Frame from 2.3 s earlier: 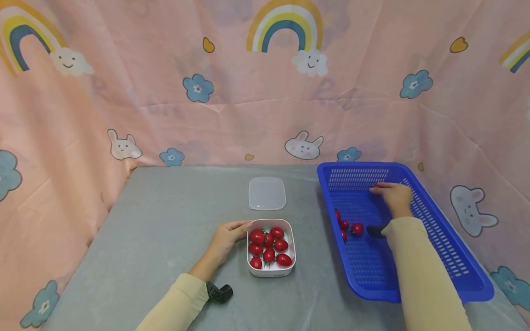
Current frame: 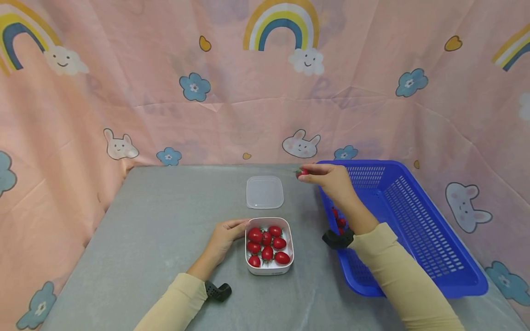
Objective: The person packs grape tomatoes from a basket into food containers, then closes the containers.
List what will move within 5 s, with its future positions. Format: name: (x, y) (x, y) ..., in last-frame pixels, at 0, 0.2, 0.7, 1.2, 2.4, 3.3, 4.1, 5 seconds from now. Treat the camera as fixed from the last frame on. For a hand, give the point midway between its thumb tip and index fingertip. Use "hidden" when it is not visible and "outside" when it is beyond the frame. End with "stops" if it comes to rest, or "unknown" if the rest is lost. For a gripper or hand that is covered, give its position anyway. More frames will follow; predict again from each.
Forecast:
red grape tomato: (303, 172) (298, 177) (283, 185) (275, 202) (265, 242) (261, 248) stops
right hand: (307, 171) (302, 175) (287, 184) (278, 199) (269, 240) (268, 243) (284, 220) (336, 184)

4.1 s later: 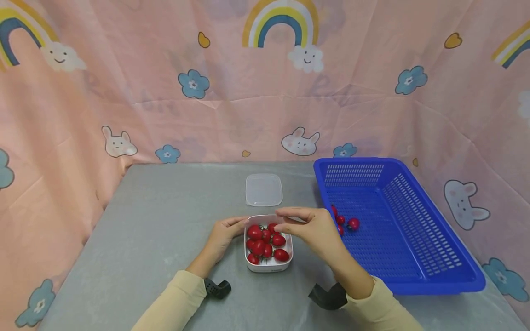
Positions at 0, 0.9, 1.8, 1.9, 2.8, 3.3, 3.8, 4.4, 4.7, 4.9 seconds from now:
red grape tomato: (335, 211) (335, 211) (335, 211) (335, 211) (335, 211) (335, 211) (335, 211) (335, 209) (335, 203) (340, 194)
right hand: (284, 217) (336, 181) (347, 183) (345, 185) (341, 195) (340, 201) (340, 205) (338, 207) (341, 198) (345, 189)

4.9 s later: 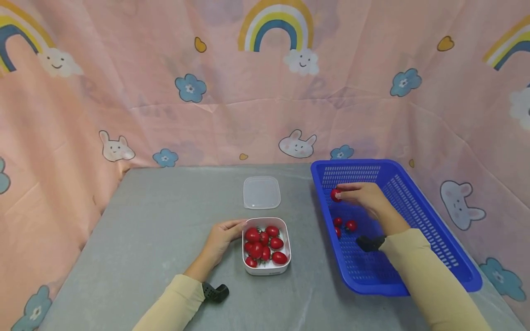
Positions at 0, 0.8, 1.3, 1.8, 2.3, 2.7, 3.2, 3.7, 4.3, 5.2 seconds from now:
red grape tomato: (336, 195) (321, 184) (297, 195) (274, 208) (269, 223) (266, 227) (265, 231) (266, 230) (272, 232) (272, 232)
right hand: (342, 190) (328, 178) (305, 189) (285, 203) (278, 218) (273, 222) (271, 227) (271, 223) (292, 202) (344, 186)

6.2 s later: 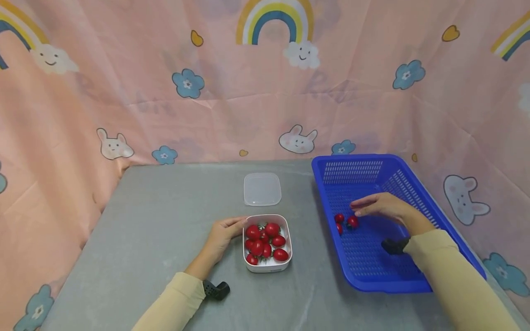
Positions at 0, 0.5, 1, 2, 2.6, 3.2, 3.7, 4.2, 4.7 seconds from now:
red grape tomato: (352, 222) (352, 220) (352, 202) (303, 192) (281, 206) (273, 227) (270, 233) (275, 243) (277, 244)
right hand: (358, 208) (355, 216) (358, 198) (312, 187) (289, 201) (280, 219) (275, 227) (276, 224) (315, 197)

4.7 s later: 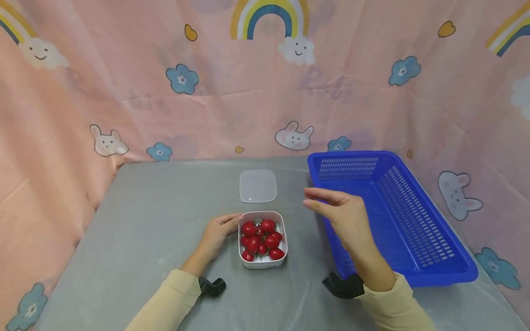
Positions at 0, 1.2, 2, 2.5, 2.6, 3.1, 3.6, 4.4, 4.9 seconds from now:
red grape tomato: (334, 214) (334, 214) (334, 212) (337, 199) (336, 196) (333, 183) (305, 193) (266, 214) (262, 222)
right hand: (310, 194) (342, 194) (338, 209) (342, 196) (344, 191) (341, 179) (314, 187) (275, 207) (269, 216)

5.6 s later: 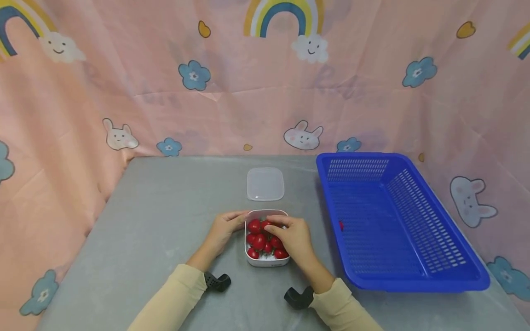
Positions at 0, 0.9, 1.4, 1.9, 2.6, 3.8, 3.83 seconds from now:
red grape tomato: (341, 225) (341, 225) (341, 225) (341, 225) (341, 221) (344, 195) (340, 196)
right hand: (273, 221) (315, 193) (346, 188) (350, 200) (343, 219) (349, 189) (346, 189)

